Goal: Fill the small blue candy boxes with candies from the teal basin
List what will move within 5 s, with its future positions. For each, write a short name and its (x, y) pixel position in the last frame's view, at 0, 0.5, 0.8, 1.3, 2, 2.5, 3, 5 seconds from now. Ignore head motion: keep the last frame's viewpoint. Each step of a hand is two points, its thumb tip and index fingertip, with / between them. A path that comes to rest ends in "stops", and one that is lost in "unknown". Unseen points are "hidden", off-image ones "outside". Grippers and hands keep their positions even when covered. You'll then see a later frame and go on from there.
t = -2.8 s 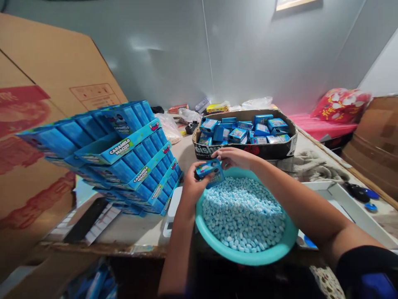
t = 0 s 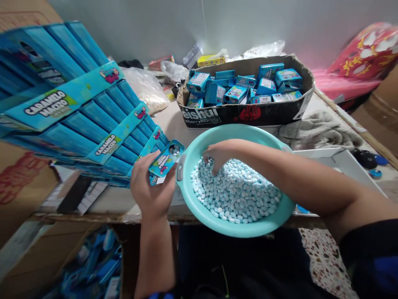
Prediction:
small blue candy box: (165, 161) (180, 157) (180, 157) (178, 165) (166, 163) (167, 165) (167, 165) (162, 164)
left hand: (177, 167)/(160, 151) (176, 168)/(192, 158) (176, 167)/(190, 156) (171, 170)/(184, 157) (165, 172)/(153, 154) (145, 180)/(141, 160) (143, 180)/(143, 161) (158, 169)/(153, 160)
right hand: (215, 176)/(208, 164) (215, 172)/(209, 163) (214, 171)/(210, 163) (213, 172)/(210, 165) (217, 172)/(210, 165) (219, 175)/(215, 169) stops

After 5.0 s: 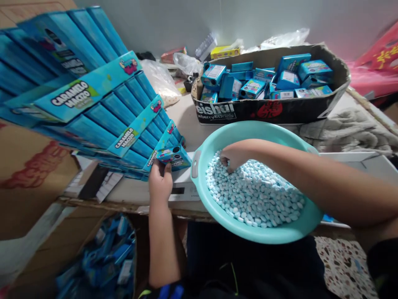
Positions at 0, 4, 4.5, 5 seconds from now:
left hand: (170, 163)/(165, 155) (121, 178)/(110, 177) unknown
right hand: (230, 174)/(228, 169) (226, 183)/(222, 173) (230, 177)/(228, 181) unknown

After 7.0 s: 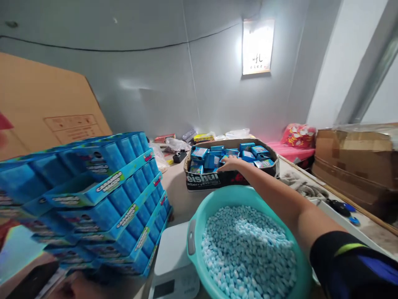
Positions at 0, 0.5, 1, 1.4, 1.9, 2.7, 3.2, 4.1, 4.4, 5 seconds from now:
small blue candy box: hidden hidden (242, 165) (238, 162) (228, 175) (210, 199) (214, 216) (228, 226) stops
handful of blue and white candies: hidden hidden hidden hidden hidden hidden (229, 221) (233, 199) (235, 199) (235, 204)

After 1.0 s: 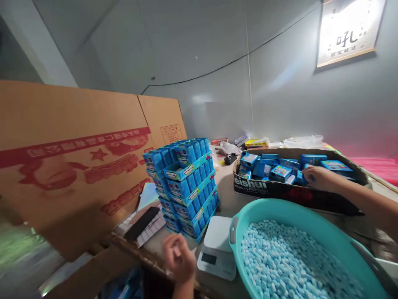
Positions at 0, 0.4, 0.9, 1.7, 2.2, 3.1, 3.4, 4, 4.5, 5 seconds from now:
small blue candy box: (302, 177) (293, 172) (278, 182) (255, 198) (257, 215) (271, 231) stops
handful of blue and white candies: hidden hidden hidden hidden (273, 229) (281, 207) (282, 208) (282, 213) (283, 214) (282, 216)
left hand: (183, 237)/(183, 238) (264, 222)/(237, 190) unknown
right hand: (308, 184)/(314, 183) (304, 170)/(316, 174) (281, 233)/(286, 230) (268, 273)/(265, 238) (270, 241)/(268, 232) (276, 192)/(276, 192) (275, 193)/(276, 193) (273, 194)/(275, 197) (276, 194)/(276, 200) (274, 196)/(275, 205)

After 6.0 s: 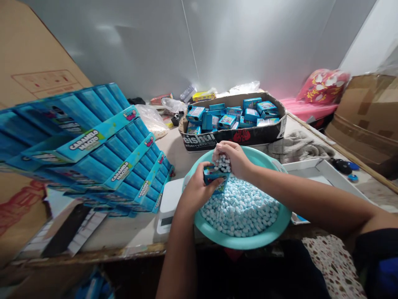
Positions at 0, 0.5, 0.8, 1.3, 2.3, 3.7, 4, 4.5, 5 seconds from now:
small blue candy box: (215, 179) (214, 180) (213, 178) (211, 179) (207, 174) (196, 169) (201, 171) stops
left hand: (222, 179)/(214, 167) (220, 177)/(213, 166) (219, 176)/(210, 166) (217, 175)/(208, 163) (213, 173)/(202, 165) (200, 164)/(187, 161) (207, 168)/(194, 162) (211, 169)/(200, 163) (211, 173)/(202, 163)
right hand: (216, 146)/(218, 156) (214, 151)/(215, 163) (213, 152)/(214, 166) (214, 158)/(206, 172) (212, 160)/(210, 163) (217, 219)/(213, 188) (220, 225)/(210, 194) (223, 228)/(212, 206) (215, 184)/(213, 182)

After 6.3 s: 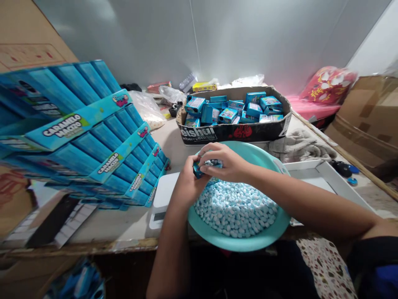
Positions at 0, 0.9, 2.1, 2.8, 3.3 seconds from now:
small blue candy box: (201, 169) (203, 168) (187, 160) (166, 185) (166, 185)
left hand: (211, 170)/(204, 159) (210, 170)/(200, 160) (192, 158)/(175, 153) (137, 209)/(114, 211) (126, 215)/(112, 221)
right hand: (201, 169)/(200, 170) (211, 156)/(210, 159) (210, 164)/(211, 165) (212, 192)/(208, 189) (211, 188)/(210, 189)

